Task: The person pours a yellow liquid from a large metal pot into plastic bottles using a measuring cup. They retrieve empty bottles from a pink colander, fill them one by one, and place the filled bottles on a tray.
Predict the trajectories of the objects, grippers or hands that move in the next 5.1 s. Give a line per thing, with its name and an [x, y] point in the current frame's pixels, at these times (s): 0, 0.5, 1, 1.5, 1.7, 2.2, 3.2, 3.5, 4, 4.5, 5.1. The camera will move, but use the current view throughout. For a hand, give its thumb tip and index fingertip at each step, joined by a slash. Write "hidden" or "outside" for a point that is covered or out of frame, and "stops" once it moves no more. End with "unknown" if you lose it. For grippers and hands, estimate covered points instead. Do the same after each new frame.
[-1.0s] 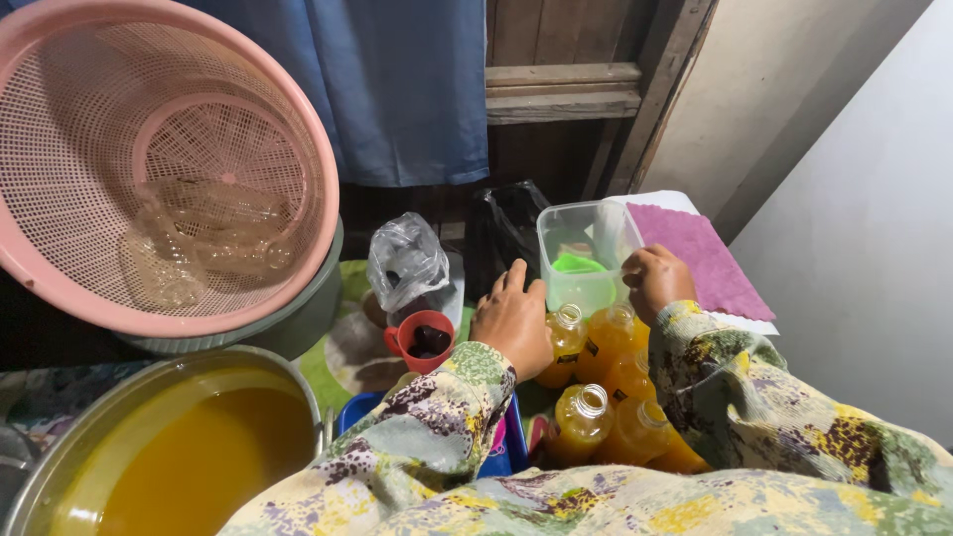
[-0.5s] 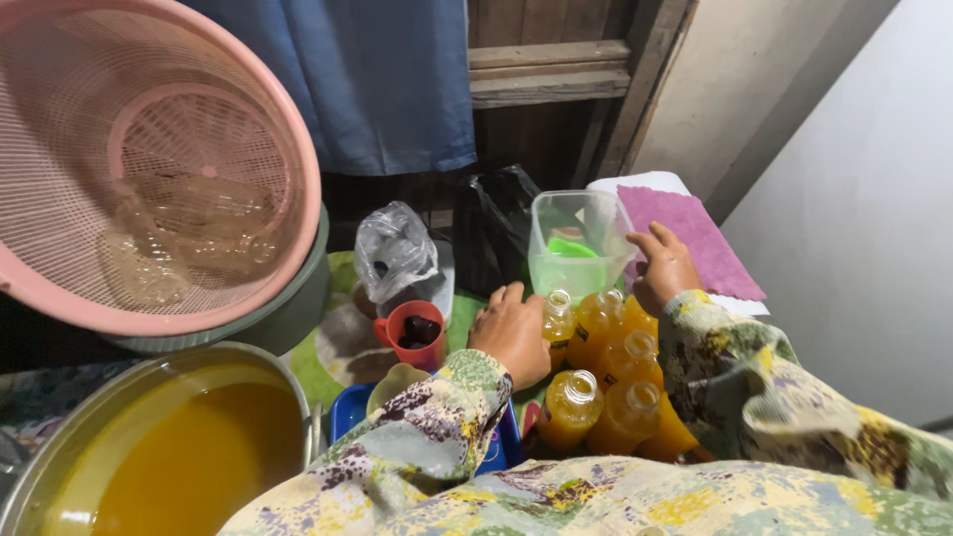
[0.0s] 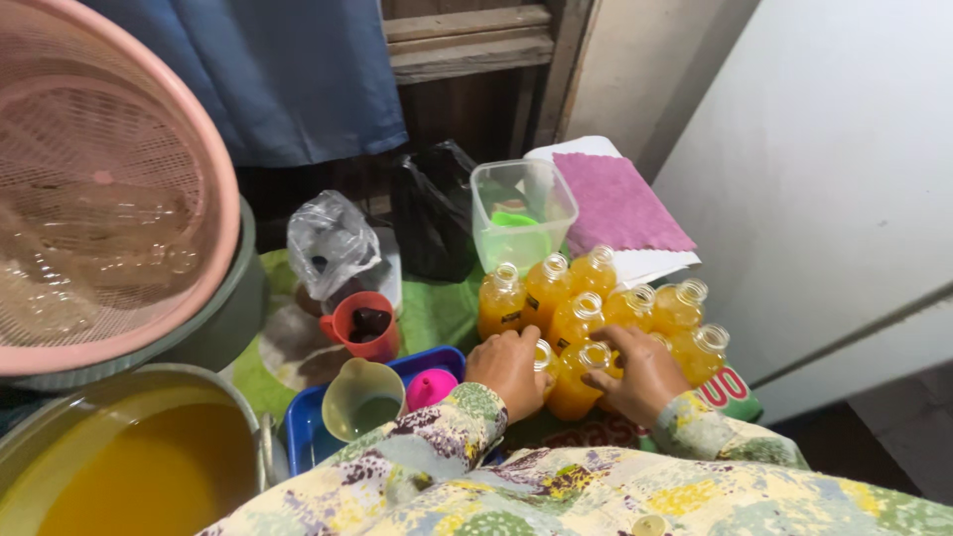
plastic bottle of yellow liquid: [535, 374] [527, 362] [522, 345] [518, 336] stops
plastic bottle of yellow liquid: [579, 380] [577, 375] [552, 393] [523, 399] stops
plastic bottle of yellow liquid: [654, 351] [654, 351] [654, 351] [654, 351] [654, 351] [617, 367] [573, 382] stops
plastic bottle of yellow liquid: [695, 354] [695, 354] [695, 354] [695, 354] [695, 354] [695, 354] [695, 354] [695, 354] [651, 363] [616, 372] [617, 379]
left hand: [546, 379]/[531, 347] [532, 339]/[522, 324] [530, 328]/[518, 308] [519, 332]/[517, 303] [520, 341]/[511, 308] [538, 357]/[524, 328] [530, 369]/[527, 345] [529, 369]/[523, 348] [527, 369]/[521, 353] [529, 379]/[525, 352] [556, 342]/[534, 276]
right hand: [587, 375]/[595, 338] [581, 366]/[588, 338] [573, 392]/[554, 368] [548, 388]/[518, 367] [559, 381]/[536, 338] [623, 351]/[632, 327] [622, 313]/[609, 292] [674, 294]/[693, 272] [665, 343]/[676, 321] [634, 362]/[628, 329] [599, 328]/[616, 278]

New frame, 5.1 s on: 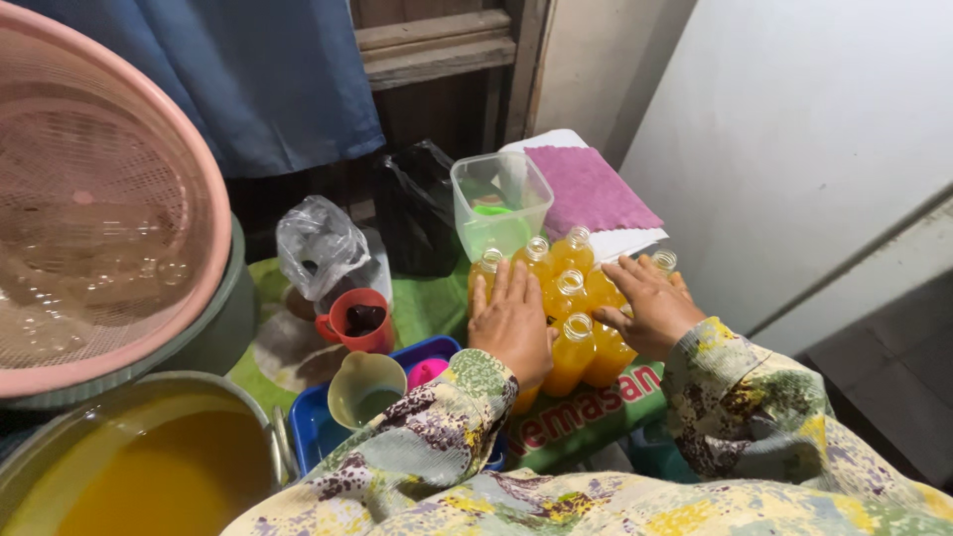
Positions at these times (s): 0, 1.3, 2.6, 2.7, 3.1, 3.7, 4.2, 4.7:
plastic bottle of yellow liquid: [660, 271] [660, 271] [660, 271] [660, 271] [672, 304] [640, 265] [636, 263] hidden
left hand: [556, 329]/[529, 266] [613, 252]/[576, 198] [609, 255]/[579, 211] [611, 259]/[581, 214] [615, 274]/[581, 228] [610, 284]/[578, 240] [607, 285]/[570, 239] [627, 271]/[582, 206]
right hand: [594, 313]/[606, 263] [628, 237]/[635, 266] [633, 211]/[627, 231] [635, 199]/[622, 194] [655, 306]/[646, 274] [633, 261]/[617, 239] [631, 262]/[607, 244] [646, 252]/[656, 159]

